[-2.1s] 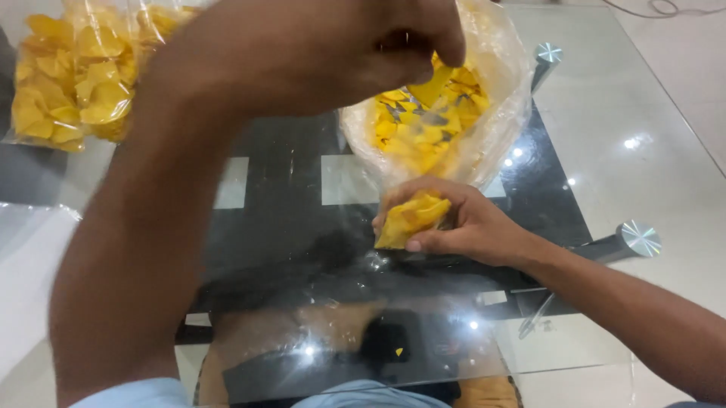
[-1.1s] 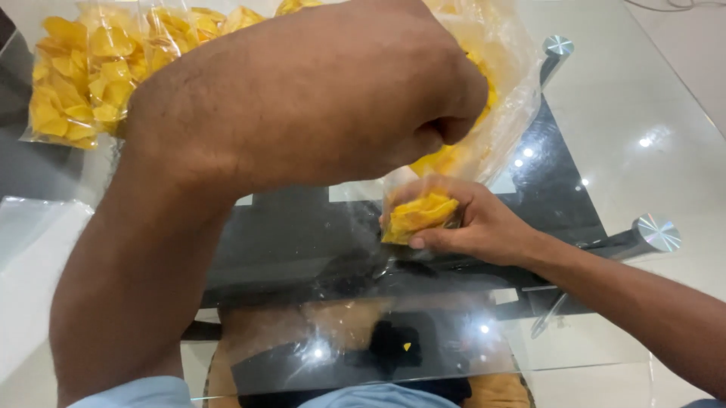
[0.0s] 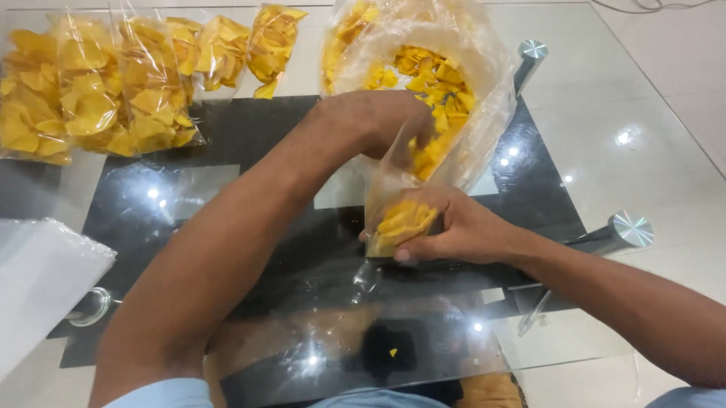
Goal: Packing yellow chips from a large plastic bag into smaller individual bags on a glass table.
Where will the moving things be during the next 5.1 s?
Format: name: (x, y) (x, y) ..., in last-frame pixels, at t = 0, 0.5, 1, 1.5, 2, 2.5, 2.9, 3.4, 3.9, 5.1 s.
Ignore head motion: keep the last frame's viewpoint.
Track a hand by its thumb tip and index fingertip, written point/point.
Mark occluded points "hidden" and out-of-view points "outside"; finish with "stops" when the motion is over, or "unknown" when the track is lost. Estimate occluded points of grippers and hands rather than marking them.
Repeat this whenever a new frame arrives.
small clear bag of yellow chips: (404, 215) (402, 217) (403, 219) (401, 217) (401, 217) (400, 218) (396, 227) (399, 243) (396, 239) (395, 230)
pinch of yellow chips: hidden hidden hidden (438, 113) (423, 126) hidden hidden hidden hidden hidden
left hand: (404, 166)/(423, 148) (394, 151)/(413, 141) (408, 79)/(428, 81) (424, 82)/(428, 97) (422, 94)/(411, 108) (433, 94)/(411, 105) (390, 128)/(407, 126) (386, 176)/(408, 150) (388, 149)/(426, 138) (368, 114)/(375, 131)
right hand: (389, 261)/(376, 237) (390, 264)/(374, 240) (398, 256)/(369, 231) (396, 251)/(370, 229) (396, 251)/(370, 224) (395, 254)/(368, 228) (398, 268)/(376, 224) (388, 282)/(374, 247) (383, 274)/(376, 257) (388, 268)/(371, 233)

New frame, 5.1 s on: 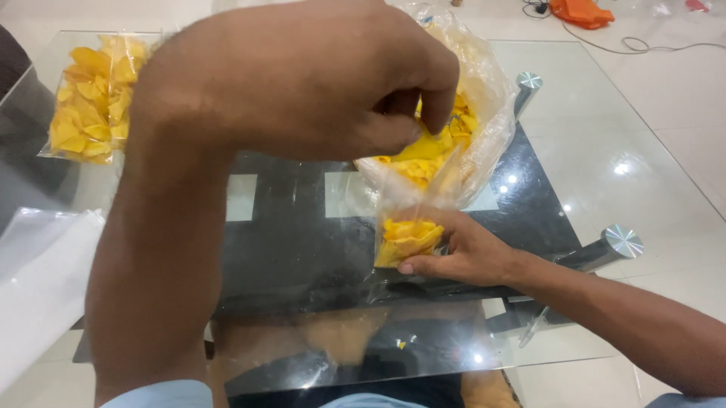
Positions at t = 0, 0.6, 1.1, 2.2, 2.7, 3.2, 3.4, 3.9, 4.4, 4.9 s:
small clear bag of yellow chips: (410, 233) (411, 229) (417, 225) (438, 217) (428, 234) (419, 232) stops
round yellow chip: (424, 143) (401, 220) hidden hidden hidden hidden hidden hidden hidden hidden
left hand: (401, 123)/(405, 138) (432, 138)/(416, 152) (473, 203)/(473, 135) (438, 223)/(395, 217) (461, 227)/(419, 233) unknown
right hand: (403, 267)/(387, 236) (408, 267)/(394, 240) (409, 258)/(393, 240) (413, 239)/(402, 207) (409, 252)/(398, 235) (413, 264)/(390, 233) (406, 271)/(393, 247) (407, 267)/(395, 246) stops

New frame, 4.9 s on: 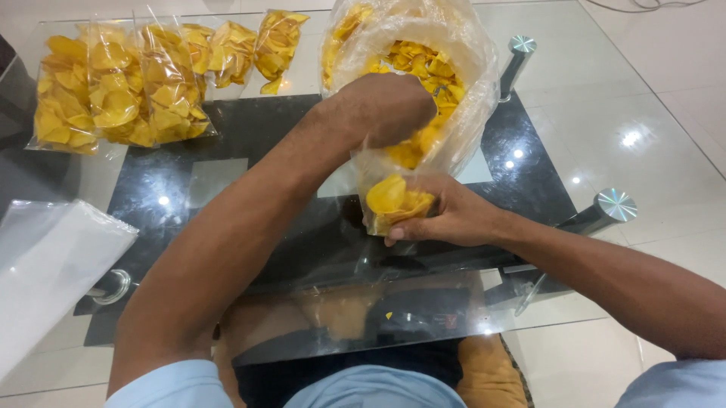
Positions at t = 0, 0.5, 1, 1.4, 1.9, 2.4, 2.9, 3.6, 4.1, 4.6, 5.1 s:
pinch of yellow chips: hidden hidden hidden (390, 59) (418, 123) hidden hidden hidden hidden hidden hidden
pinch of yellow chips: hidden hidden hidden hidden hidden hidden hidden hidden hidden (373, 69) (406, 120)
left hand: (408, 135)/(407, 132) (406, 105)/(405, 117) (404, 90)/(409, 94) (388, 59)/(397, 52) (394, 104)/(393, 129) (398, 126)/(433, 113) (427, 76)/(424, 77) (392, 150)/(400, 137) (385, 107)/(389, 117) (381, 44)/(395, 35) (398, 94)/(395, 114)
right hand: (392, 233)/(378, 216) (393, 234)/(376, 213) (394, 232)/(376, 212) (388, 230)/(368, 210) (390, 230)/(369, 205) (391, 230)/(370, 203) (392, 239)/(371, 209) (386, 255)/(376, 238) (388, 252)/(376, 226) (389, 246)/(380, 230) (390, 240)/(378, 226)

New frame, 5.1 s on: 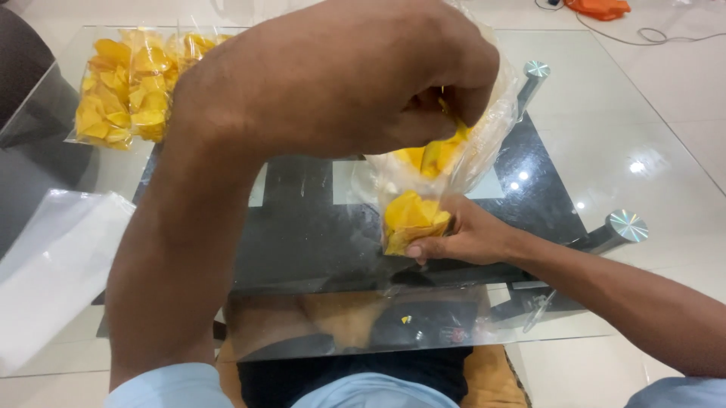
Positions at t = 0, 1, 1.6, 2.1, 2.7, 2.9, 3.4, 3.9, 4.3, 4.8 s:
small clear bag of yellow chips: (413, 219) (454, 202) (426, 205) (370, 146) (362, 176) (366, 182) (372, 186) stops
left hand: (441, 110)/(437, 128) (527, 122)/(515, 78) (408, 261)/(404, 207) (382, 189)/(371, 163) (369, 212)/(360, 190) (371, 217)/(370, 189) (379, 221)/(377, 189) (377, 224)/(374, 193) stops
right hand: (412, 247)/(399, 234) (433, 240)/(398, 216) (426, 243)/(398, 158) (463, 154)/(441, 128) (473, 192)/(464, 179) (482, 200)/(477, 195) (436, 178)/(439, 167) (429, 176)/(442, 157) (441, 177)/(447, 147) (450, 171)/(443, 155)

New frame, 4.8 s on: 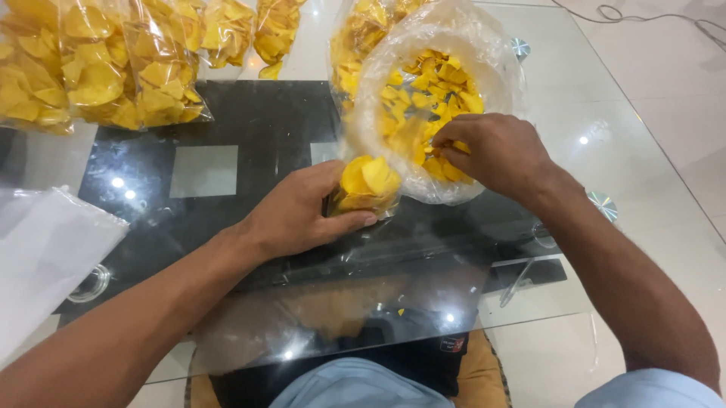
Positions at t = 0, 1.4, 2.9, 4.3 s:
oval yellow chip: hidden hidden (446, 155) (460, 70)
left hand: (372, 221)/(362, 190) (371, 224)/(370, 194) (374, 232)/(375, 200) (372, 230)/(370, 201)
right hand: (442, 162)/(434, 144) (433, 69)/(425, 58) (451, 141)/(439, 136) (476, 67)/(480, 51)

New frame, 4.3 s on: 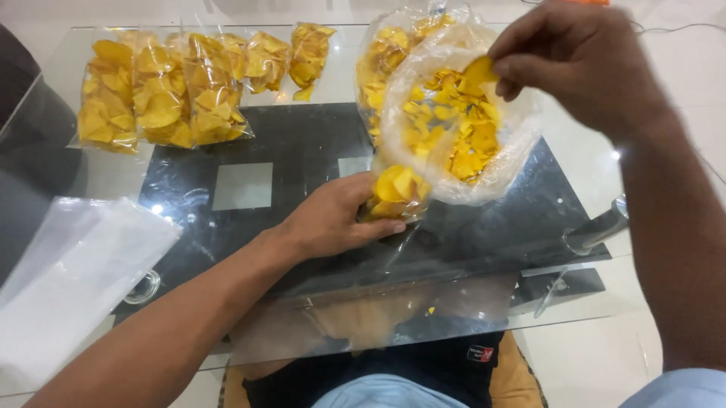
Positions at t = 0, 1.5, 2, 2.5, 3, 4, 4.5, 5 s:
right hand: (493, 73)/(496, 58) (440, 181)/(430, 187) (437, 188)/(437, 192) (436, 186)/(414, 188) (421, 192)/(378, 187) (423, 196)/(394, 197) (404, 174)/(403, 183) (446, 145)/(428, 131)

